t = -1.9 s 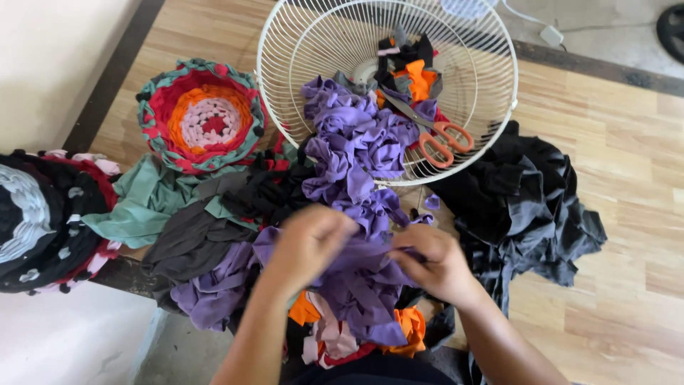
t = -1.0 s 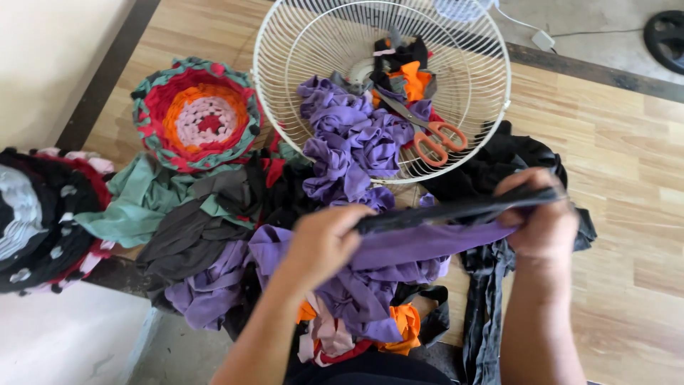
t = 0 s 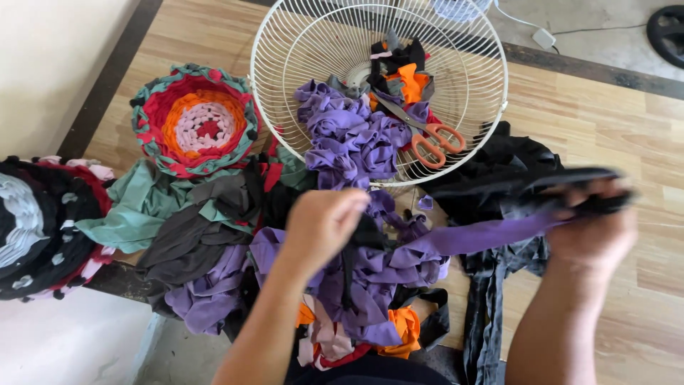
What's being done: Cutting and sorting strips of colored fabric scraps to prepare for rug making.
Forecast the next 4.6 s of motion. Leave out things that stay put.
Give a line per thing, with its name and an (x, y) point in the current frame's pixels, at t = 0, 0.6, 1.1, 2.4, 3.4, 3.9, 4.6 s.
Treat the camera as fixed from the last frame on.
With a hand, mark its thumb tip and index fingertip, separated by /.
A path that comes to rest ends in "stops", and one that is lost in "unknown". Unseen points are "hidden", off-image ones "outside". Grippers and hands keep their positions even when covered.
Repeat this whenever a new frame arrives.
black fabric strip: (513, 186) (477, 205) (472, 191) (388, 242) (406, 214) (418, 196) (423, 168)
wide purple fabric strip: (481, 235) (469, 245) (467, 233) (403, 272) (435, 255) stops
left hand: (363, 205)/(365, 199) (408, 225)/(414, 224) (336, 194)/(328, 218) (369, 253)/(361, 245) (436, 304)/(423, 300) (420, 205)/(412, 203) (382, 192)/(379, 198)
right hand: (622, 183)/(599, 198) (533, 205)/(511, 214) (582, 182)/(571, 207) (414, 256)/(397, 229) (535, 126)/(526, 142) (418, 210)/(413, 183) (446, 175)/(438, 155)

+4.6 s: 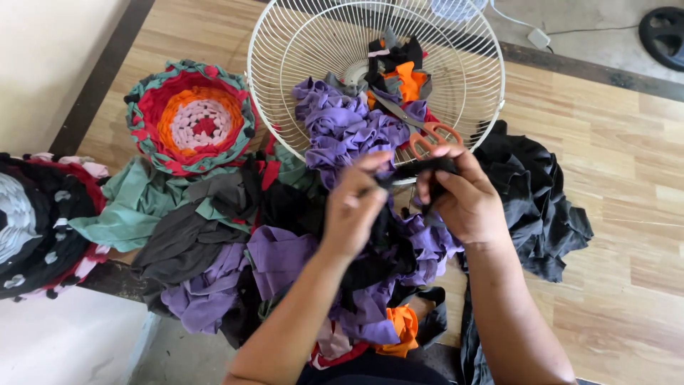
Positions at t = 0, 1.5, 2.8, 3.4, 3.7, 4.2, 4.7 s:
red fabric scrap: hidden hidden (320, 217) (313, 216) (321, 205) (417, 209) (388, 195)
bunch of green, gray and red scraps: (283, 168) (280, 164) (324, 212) (277, 214) (277, 214) (277, 214) (308, 188)
left hand: (379, 192)/(376, 198) (309, 184)/(309, 172) (304, 194)/(297, 188) (399, 250)/(396, 232) (313, 224)/(310, 220) (360, 224)/(357, 206) (287, 185)/(284, 170)
right hand: (442, 175)/(434, 155) (478, 187)/(484, 168) (376, 243)/(364, 215) (436, 201)/(422, 202) (396, 238)/(398, 214) (420, 211)/(409, 201) (399, 197)/(380, 180)

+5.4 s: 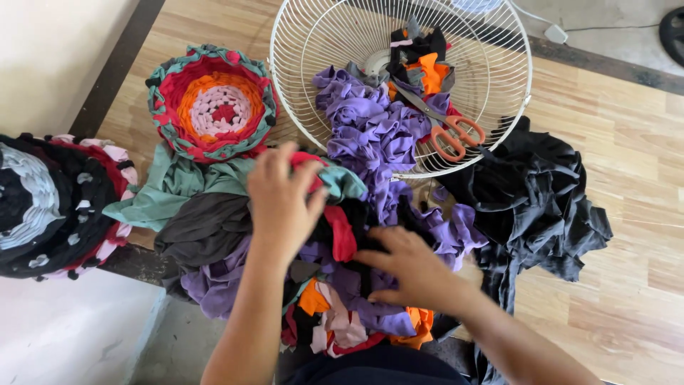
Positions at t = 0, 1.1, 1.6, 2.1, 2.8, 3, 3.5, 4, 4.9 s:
long purple fabric strip: hidden hidden hidden (392, 223) (505, 165) (485, 167) (437, 203) (572, 199) (428, 224)
left hand: (318, 188)/(310, 160) (368, 188)/(365, 187) (417, 259)/(415, 227) (378, 300)/(356, 287) (356, 179)/(358, 173) (296, 149)/(299, 145) (409, 203)/(406, 164) (423, 257)/(418, 229) (412, 227)/(421, 217)
right hand: (370, 293)/(356, 255) (418, 268)/(404, 254) (459, 227)/(449, 222) (413, 243)/(408, 234) outside outside/(675, 159) (471, 194)/(446, 183) outside/(674, 149) (441, 237)/(446, 223)

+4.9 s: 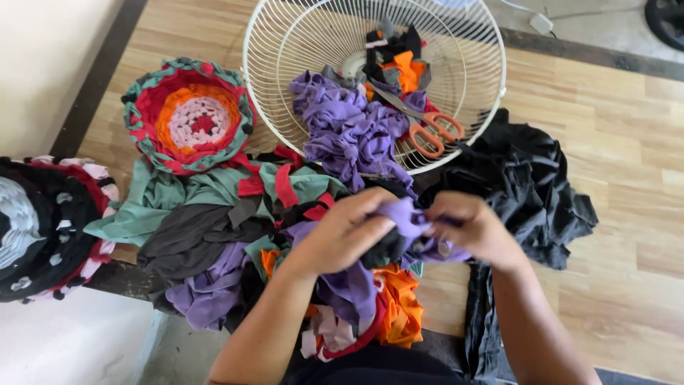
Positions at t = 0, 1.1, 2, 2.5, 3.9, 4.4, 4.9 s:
white wire fan guard: (375, 66) (375, 66) (375, 66) (375, 66) (392, 108) stops
bundle of purple fabric strips: (345, 127) (345, 127) (345, 127) (345, 127) (389, 172) (440, 306) (428, 314)
long purple fabric strip: (411, 222) (518, 197) (438, 208) (336, 242) (439, 231) (550, 207) (484, 176)
left hand: (394, 226)/(403, 215) (434, 267)/(428, 252) (384, 223)/(397, 225) (240, 174)/(264, 178) (383, 197)/(391, 166) (425, 321)/(449, 294) (470, 221)/(457, 169)
right hand: (427, 234)/(431, 220) (619, 145)/(601, 156) (473, 172)/(468, 173) (424, 246)/(423, 224) (468, 217)/(457, 205) (633, 150)/(617, 154) (514, 144)/(503, 131)

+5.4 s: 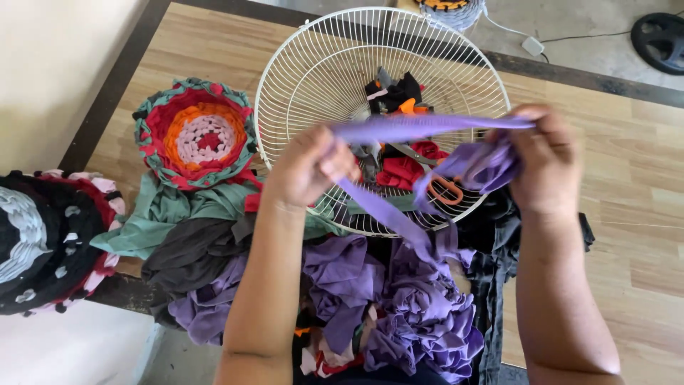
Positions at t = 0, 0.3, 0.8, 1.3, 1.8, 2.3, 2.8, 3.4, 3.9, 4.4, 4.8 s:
orange-handled scissors: (432, 169) (430, 160) (433, 161) (431, 169) (419, 201) (432, 211) (435, 212) (438, 212) (437, 207) (432, 209) (429, 211)
long purple fabric strip: (427, 128) (370, 158) (359, 172) (367, 184) (366, 182) (363, 184) (365, 186) (364, 186) (368, 184) (376, 189) (379, 194)
left hand: (320, 133)/(336, 144) (363, 144)/(374, 91) (338, 132)/(348, 123) (352, 146)/(351, 144) (346, 159)/(346, 153) (337, 162)/(334, 155) (345, 169)/(342, 160) (336, 160)/(339, 151) (352, 166)/(350, 159) (367, 178)/(365, 181) (369, 181)/(370, 185)
right hand: (515, 124)/(510, 118) (412, 184)/(404, 174) (448, 159)/(443, 150) (436, 181)/(440, 166) (434, 236)/(405, 197) (448, 230)/(416, 213) (460, 231)/(423, 215) (455, 230)/(422, 216) (475, 237)/(422, 214) (460, 238)/(412, 212) (445, 239)/(410, 213)

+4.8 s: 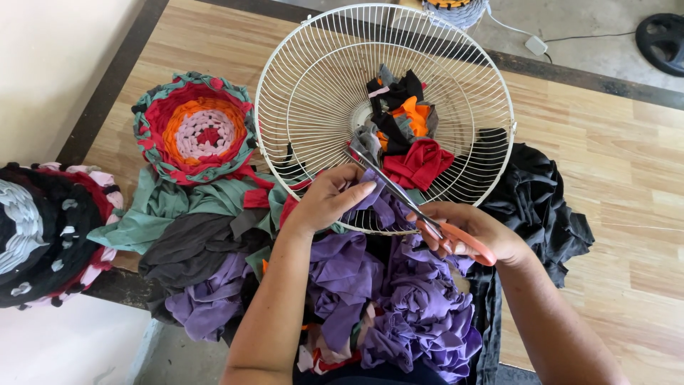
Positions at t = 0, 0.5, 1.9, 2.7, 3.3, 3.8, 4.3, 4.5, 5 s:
orange-handled scissors: (430, 220) (430, 226) (457, 216) stops
long purple fabric strip: (379, 199) (385, 202) (411, 202) (374, 217) (360, 214) (356, 221) (353, 220) stops
left hand: (369, 186)/(371, 189) (371, 196)/(376, 199) (425, 238)/(432, 212) (360, 255)/(358, 250) (344, 237)/(340, 232) (345, 237)/(341, 228) (344, 237)/(339, 228) (332, 244)/(327, 234) (324, 232)/(318, 221)
right hand: (446, 245)/(411, 218) (457, 256)/(418, 231) (426, 227)/(401, 193) (377, 231)/(365, 221) (358, 219)/(352, 209) (358, 228)/(346, 223) (355, 230)/(344, 225) (367, 218)/(361, 210) (360, 235)/(369, 229)

